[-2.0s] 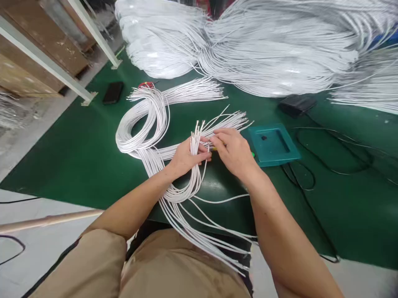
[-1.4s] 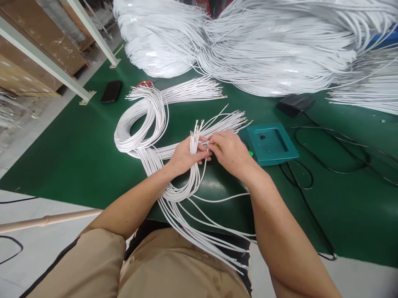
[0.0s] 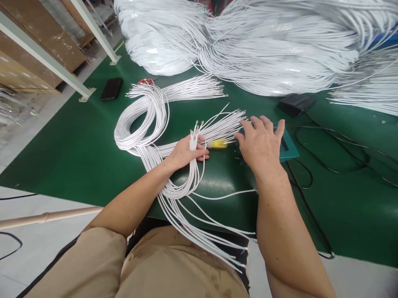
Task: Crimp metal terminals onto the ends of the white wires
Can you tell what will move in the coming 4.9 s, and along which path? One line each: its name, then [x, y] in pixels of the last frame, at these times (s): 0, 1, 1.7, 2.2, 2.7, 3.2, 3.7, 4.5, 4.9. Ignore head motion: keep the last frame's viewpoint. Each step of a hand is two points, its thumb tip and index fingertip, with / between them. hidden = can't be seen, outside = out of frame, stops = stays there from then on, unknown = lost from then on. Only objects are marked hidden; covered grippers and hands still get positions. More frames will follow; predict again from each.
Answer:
left hand: [208, 152]/[203, 141] [208, 149]/[207, 137] [207, 151]/[206, 138] [205, 149]/[207, 138] [208, 151]/[205, 140] [207, 152]/[206, 143] [205, 150]/[203, 143] [211, 159]/[205, 150] [210, 150]/[202, 149]
right hand: [239, 132]/[240, 123] [207, 143]/[205, 144] [207, 138]/[210, 151] [210, 141]/[208, 145] [228, 143]/[224, 147] [237, 132]/[238, 123] [201, 155]/[201, 160] [206, 140]/[210, 144] [208, 138]/[211, 140]

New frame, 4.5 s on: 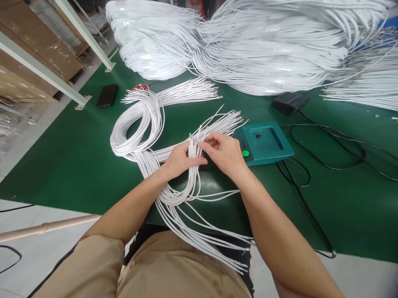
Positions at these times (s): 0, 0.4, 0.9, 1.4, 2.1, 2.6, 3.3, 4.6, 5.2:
left hand: [207, 161]/[201, 152] [206, 153]/[197, 151] [206, 149]/[193, 148] [207, 153]/[198, 149] [204, 151]/[203, 135] [203, 151]/[200, 138] [204, 150]/[200, 141] [202, 150]/[198, 144] [201, 150]/[201, 146]
right hand: [201, 142]/[206, 146] [203, 141]/[206, 143] [201, 140]/[202, 145] [200, 136]/[208, 148] [202, 139]/[202, 143] [204, 139]/[202, 142] [224, 145]/[220, 147] [193, 162]/[195, 167] [206, 154]/[209, 164]

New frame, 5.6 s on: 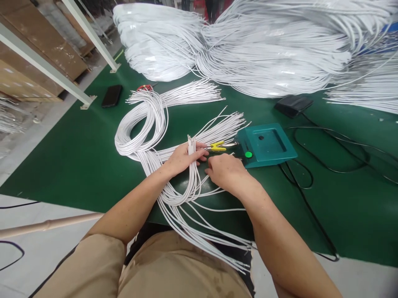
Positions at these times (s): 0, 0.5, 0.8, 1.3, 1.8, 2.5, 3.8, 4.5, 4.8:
bunch of white wires: [193, 176] [194, 180] [198, 187] [197, 198] [192, 199] [188, 185] [191, 178] stops
left hand: [207, 151]/[206, 148] [212, 158]/[211, 155] [219, 167]/[223, 161] [219, 177]/[218, 177] [216, 180]/[201, 174] [207, 162]/[188, 159] [210, 154]/[204, 144] [204, 151]/[204, 140] [207, 152]/[204, 143]
right hand: [208, 168]/[210, 169] [208, 182]/[204, 186] [209, 188]/[205, 187] [209, 227]/[208, 226] [218, 173]/[220, 163] [215, 130]/[214, 141] [206, 143]/[212, 154] [214, 144]/[213, 143] [224, 145]/[222, 148]

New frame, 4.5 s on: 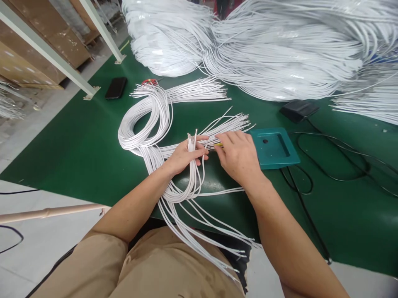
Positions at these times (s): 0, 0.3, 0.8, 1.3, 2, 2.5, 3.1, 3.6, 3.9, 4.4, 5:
left hand: [209, 150]/[209, 139] [211, 151]/[209, 142] [209, 153]/[210, 151] [210, 152]/[207, 154] [205, 155]/[207, 146] [214, 166]/[210, 158] [214, 154]/[201, 149] [215, 154]/[201, 151] [216, 157]/[201, 152] [213, 154]/[212, 140] [214, 152]/[209, 142]
right hand: [219, 144]/[218, 143] [228, 146]/[226, 148] [233, 144]/[227, 148] [243, 137]/[242, 127] [206, 180]/[210, 190] [207, 142]/[209, 142] [207, 144]/[211, 147] [214, 139]/[219, 153] [213, 138]/[216, 152] [211, 145]/[209, 148] [230, 147]/[228, 145]

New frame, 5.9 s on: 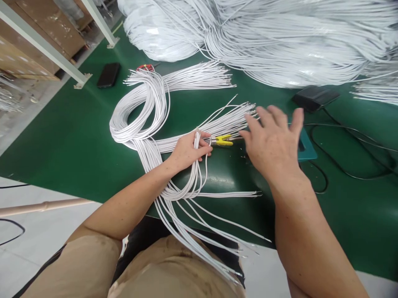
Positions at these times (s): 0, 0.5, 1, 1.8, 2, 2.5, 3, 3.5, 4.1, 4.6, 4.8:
left hand: [212, 149]/[210, 138] [210, 148]/[206, 139] [207, 150]/[208, 140] [213, 153]/[216, 141] [212, 154]/[212, 142] [214, 148]/[201, 144] [218, 154]/[202, 149] [218, 152]/[202, 147] [215, 152]/[200, 147] [213, 147]/[213, 130] [213, 147]/[213, 135]
right hand: [240, 132]/[240, 120] [200, 161]/[202, 165] [209, 150]/[213, 165] [212, 152]/[210, 153] [214, 142]/[218, 121] [211, 139]/[210, 145] [211, 132]/[214, 148] [215, 131]/[218, 147] [216, 131]/[218, 147] [213, 135]/[212, 142] [216, 138]/[212, 147]

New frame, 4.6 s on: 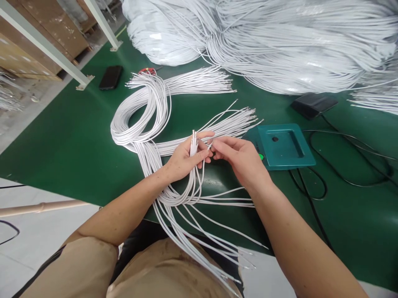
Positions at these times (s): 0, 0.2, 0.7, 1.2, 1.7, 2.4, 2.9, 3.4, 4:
left hand: [213, 152]/[213, 135] [213, 152]/[213, 139] [212, 151]/[208, 139] [212, 152]/[209, 141] [211, 150]/[207, 138] [206, 153]/[208, 139] [207, 151]/[203, 136] [213, 156]/[202, 146] [215, 158]/[201, 151]
right hand: [213, 140]/[212, 147] [216, 143]/[212, 152] [233, 142]/[228, 142] [232, 144]/[229, 148] [246, 132]/[248, 120] [204, 169]/[210, 182] [206, 183]/[223, 198] [211, 143]/[215, 151] [211, 138]/[219, 155]

